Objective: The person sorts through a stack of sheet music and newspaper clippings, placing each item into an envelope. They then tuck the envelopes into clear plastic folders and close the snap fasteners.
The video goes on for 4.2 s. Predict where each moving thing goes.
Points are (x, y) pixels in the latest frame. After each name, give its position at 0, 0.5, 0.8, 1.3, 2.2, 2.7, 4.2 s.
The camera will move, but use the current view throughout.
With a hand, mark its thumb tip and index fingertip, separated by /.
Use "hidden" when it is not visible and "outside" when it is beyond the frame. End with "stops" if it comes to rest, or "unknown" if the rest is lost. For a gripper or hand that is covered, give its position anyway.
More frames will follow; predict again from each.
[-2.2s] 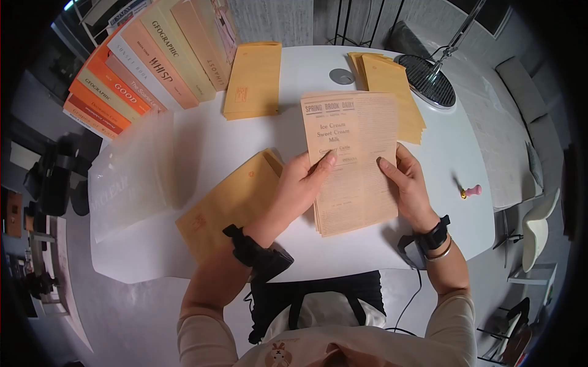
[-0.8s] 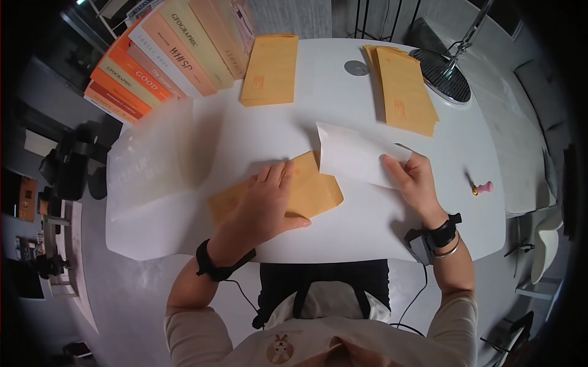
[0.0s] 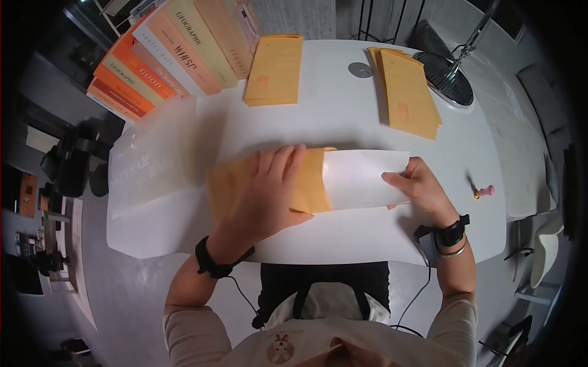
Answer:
newspaper clipping with white back: (362, 180) (381, 175) hidden hidden hidden hidden hidden
yellow paper envelope: (271, 186) (316, 185) (352, 199) (355, 207) (360, 204) (365, 195) (413, 99)
left hand: (306, 213)/(303, 147) (353, 216)/(349, 146) (378, 209)/(379, 153) (367, 167)/(365, 160) (356, 156)/(359, 153) (349, 175)/(358, 155) (393, 74)/(386, 62)
right hand: (385, 177)/(380, 180) (387, 170)/(388, 166) (385, 181)/(377, 171) (385, 164)/(382, 159) (391, 170)/(395, 180) (494, 174)/(504, 163) (489, 150)/(499, 136)

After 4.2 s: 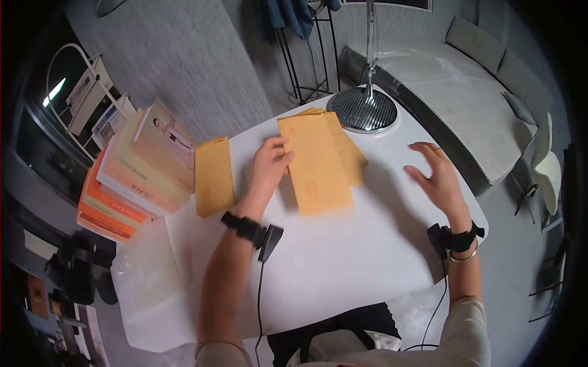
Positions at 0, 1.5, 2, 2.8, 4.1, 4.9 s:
yellow paper envelope: (317, 165) (325, 147) (311, 153) (270, 217) stops
stack of yellow envelopes: (346, 151) (324, 135) (313, 140) (287, 204) (266, 199) (266, 199)
left hand: (293, 151)/(287, 141) (314, 151)/(302, 141) (305, 166)/(294, 154) (259, 238)/(252, 222) (256, 239)/(241, 220) (251, 232)/(256, 234)
right hand: (407, 168)/(415, 146) (330, 150)/(328, 129) (325, 155)/(320, 141) (289, 218)/(288, 199) (290, 205)/(290, 209) (287, 208)/(288, 208)

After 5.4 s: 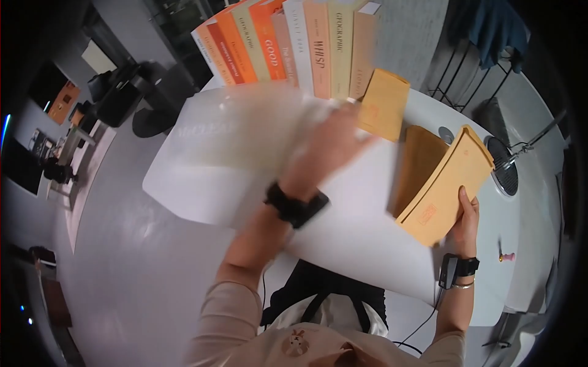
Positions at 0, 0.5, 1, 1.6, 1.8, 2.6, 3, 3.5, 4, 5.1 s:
yellow paper envelope: (447, 191) (444, 192) (443, 191) (443, 193) (445, 193) (389, 230) (392, 243) (405, 263) (383, 222) (312, 204)
small bundle of yellow envelopes: (446, 189) (442, 190) (441, 190) (440, 192) (443, 192) (386, 230) (390, 243) (404, 263) (383, 222) (312, 204)
clear grid-pattern MyCLEAR folder: (239, 127) (233, 128) (251, 178) (256, 170) (256, 192) (317, 230) (315, 219) (321, 219) (341, 232) (340, 222)
left hand: (373, 135)/(357, 112) (274, 136)/(269, 135) (253, 216)/(249, 193) (269, 159)/(250, 147) (263, 180)/(262, 164) (380, 277)/(385, 245) (338, 245)/(336, 229) (340, 243)/(340, 233) (359, 256)/(378, 219) (321, 241)/(326, 210)
right hand: (463, 189)/(456, 182) (460, 191)/(452, 185) (459, 191)/(452, 184) (456, 192)/(450, 185) (461, 192)/(454, 184) (415, 224)/(403, 212) (409, 234)/(403, 224) (419, 252)/(412, 240) (394, 218)/(394, 210) (414, 235)/(416, 212)

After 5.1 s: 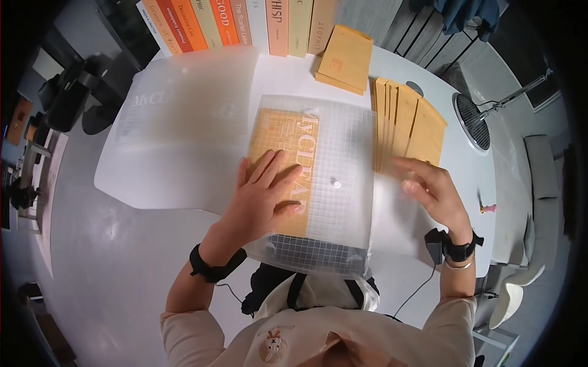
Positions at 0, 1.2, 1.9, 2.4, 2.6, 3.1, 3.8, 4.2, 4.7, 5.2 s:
small bundle of yellow envelopes: hidden hidden hidden hidden hidden (428, 148) (413, 147) (421, 143) (441, 110) (370, 157)
clear grid-pattern MyCLEAR folder: (188, 103) (188, 103) (188, 103) (183, 109) (192, 115) (201, 115) (229, 130) (307, 154) (297, 157) (277, 167)
left hand: (296, 206)/(296, 170) (295, 206)/(296, 168) (281, 178)/(279, 138) (208, 160)/(202, 132) (180, 116)/(165, 107) (199, 84)/(157, 83) (240, 117)/(242, 46) (355, 229)/(365, 214) (336, 208)/(341, 179) (320, 187)/(333, 172)
right hand: (401, 188)/(398, 164) (353, 202)/(336, 181) (360, 193)/(338, 173) (357, 192)/(340, 173) (357, 193)/(341, 173) (443, 164)/(455, 147) (430, 139)/(437, 135) (442, 134)/(439, 138) (461, 134)/(466, 132) (433, 186)/(425, 153)

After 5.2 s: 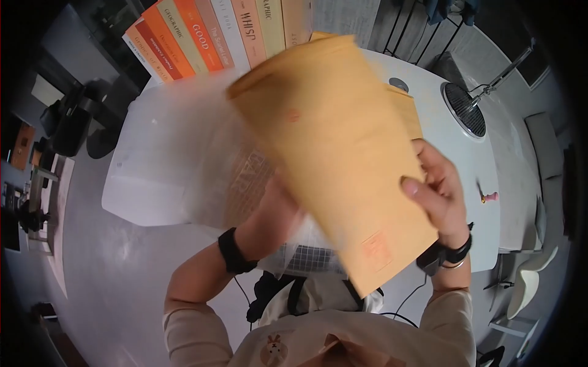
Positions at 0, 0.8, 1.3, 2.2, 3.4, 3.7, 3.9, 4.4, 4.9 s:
small bundle of yellow envelopes: (335, 161) (341, 180) (262, 171) stops
small bundle of yellow envelopes: hidden hidden hidden hidden hidden hidden hidden (406, 137) (391, 137)
clear grid-pattern MyCLEAR folder: (262, 179) (278, 187) (283, 192) (293, 189) (291, 195) stops
clear striped snap folder: (175, 133) (175, 133) (175, 133) (175, 133) (175, 133) (180, 143) (179, 153) (185, 149) (282, 158)
left hand: (304, 194)/(314, 179) (296, 190)/(318, 164) (332, 207)/(345, 196) (297, 204)/(303, 173) (201, 137)/(182, 117) (176, 169)/(157, 147) (150, 161)/(137, 153) (157, 118)/(136, 115) (347, 190)/(345, 132)
right hand: (402, 182)/(391, 149) (370, 187)/(355, 157) (312, 193)/(306, 185) (414, 143)/(408, 142) (335, 201)/(317, 185) (379, 157)/(371, 133) (407, 143)/(403, 124) (423, 141)/(432, 128) (405, 144)/(418, 128)

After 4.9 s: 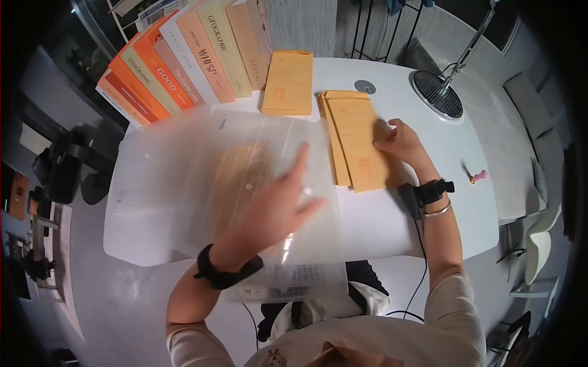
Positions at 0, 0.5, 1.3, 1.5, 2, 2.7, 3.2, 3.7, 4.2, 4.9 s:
small bundle of yellow envelopes: (362, 142) (358, 143) (334, 189) (336, 191) (334, 199) (237, 204) stops
clear striped snap folder: (253, 188) (260, 191) (254, 197) (256, 198) (260, 198) (262, 211) (267, 210) (264, 213) stops
left hand: (318, 207)/(307, 152) (340, 248)/(342, 214) (276, 223)/(278, 200) (257, 219)/(259, 196) (253, 212)/(256, 204) (302, 237)/(301, 212) (294, 258)/(291, 224) (261, 244)/(266, 236) (190, 202)/(177, 180) (145, 214)/(150, 201)
right hand: (377, 145)/(390, 126) (370, 139)/(383, 137) (359, 173)/(356, 168) (362, 175)/(355, 161) (362, 181)/(347, 176) (286, 210)/(260, 192) (398, 165)/(393, 166) (309, 209)/(277, 201) (306, 210)/(274, 202) (296, 211)/(274, 201)

